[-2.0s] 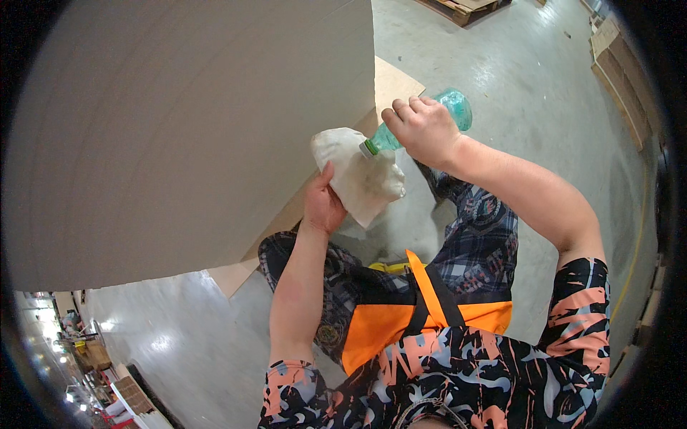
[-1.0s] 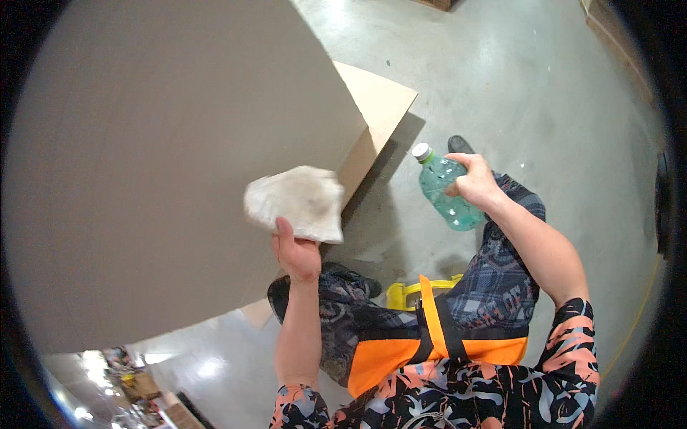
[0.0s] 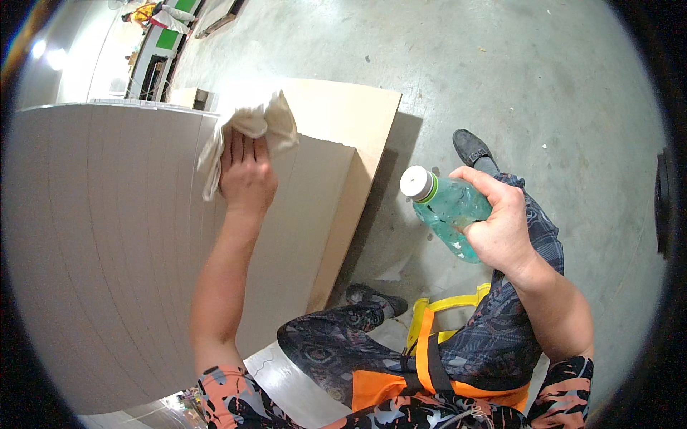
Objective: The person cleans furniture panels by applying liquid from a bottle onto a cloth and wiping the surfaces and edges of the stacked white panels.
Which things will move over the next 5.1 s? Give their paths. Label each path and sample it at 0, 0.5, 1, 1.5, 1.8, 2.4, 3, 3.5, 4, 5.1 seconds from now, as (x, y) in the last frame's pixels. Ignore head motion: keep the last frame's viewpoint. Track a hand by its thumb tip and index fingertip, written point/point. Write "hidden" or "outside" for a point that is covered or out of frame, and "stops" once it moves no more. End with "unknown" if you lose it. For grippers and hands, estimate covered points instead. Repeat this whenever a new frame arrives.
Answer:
white cloth: (250, 129) (258, 136) (257, 140) (248, 137) (260, 262) (251, 123) (219, 222) (207, 224) (152, 72) (173, 171)
green plastic bottle: (451, 212) (437, 217) (437, 214) (435, 216) (442, 205) (443, 201) (439, 202) (430, 206) (431, 197) (433, 198)
left hand: (259, 159)/(256, 131) (266, 164)/(261, 138) (265, 167)/(262, 141) (257, 171)/(257, 144) (263, 285)/(263, 268) (251, 154)/(256, 127) (226, 249)/(227, 220) (220, 246)/(214, 224) (176, 105)/(162, 63) (190, 185)/(182, 162)
right hand: (462, 211)/(454, 183) (445, 214)/(440, 191) (444, 212)/(438, 186) (453, 213)/(437, 185) (453, 211)/(446, 167) (459, 201)/(446, 171) (457, 199)/(442, 169) (445, 199)/(431, 175) (444, 193)/(431, 166) (444, 192)/(435, 166)

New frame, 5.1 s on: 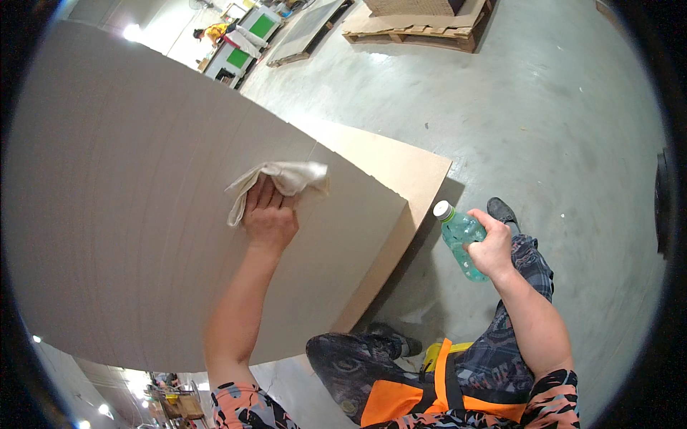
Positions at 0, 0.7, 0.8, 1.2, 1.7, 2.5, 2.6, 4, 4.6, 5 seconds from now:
white cloth: (278, 180) (329, 242) (357, 263) (383, 273) (411, 293) (403, 305) (403, 305) (165, 230) (164, 255) (191, 173)
green plastic bottle: (465, 240) (469, 240) (470, 241) (452, 242) (449, 251) (409, 254) (406, 257) (476, 239) (465, 242) (463, 242)
left hand: (288, 195)/(288, 176) (337, 251)/(342, 250) (333, 258)/(347, 255) (357, 271)/(374, 260) (389, 284)/(405, 271) (367, 300)/(394, 276) (366, 301)/(392, 277) (193, 238)/(171, 221) (187, 256)/(172, 243) (211, 199)/(195, 175)
right hand: (473, 237)/(469, 218) (477, 240)/(475, 216) (477, 240)/(473, 217) (461, 237)/(452, 217) (436, 259)/(428, 246) (397, 268)/(374, 257) (395, 272)/(372, 261) (479, 243)/(475, 214) (467, 245)/(464, 219) (465, 244)/(463, 219)

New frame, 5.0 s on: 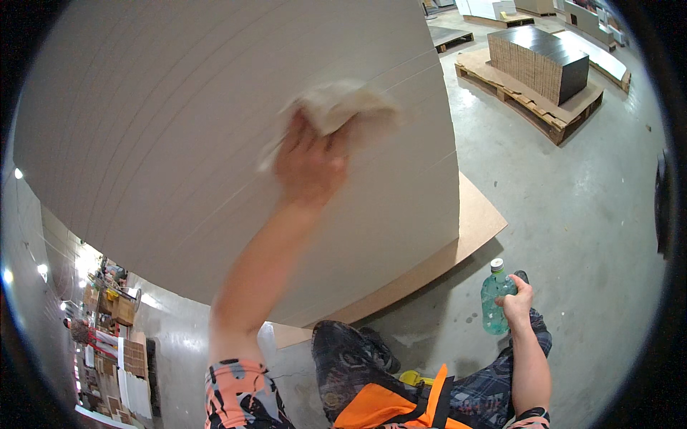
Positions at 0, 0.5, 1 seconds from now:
white cloth: (335, 109) (303, 129) (189, 249)
left hand: (335, 147)/(343, 114) (314, 156)/(319, 128) (204, 253)/(196, 240)

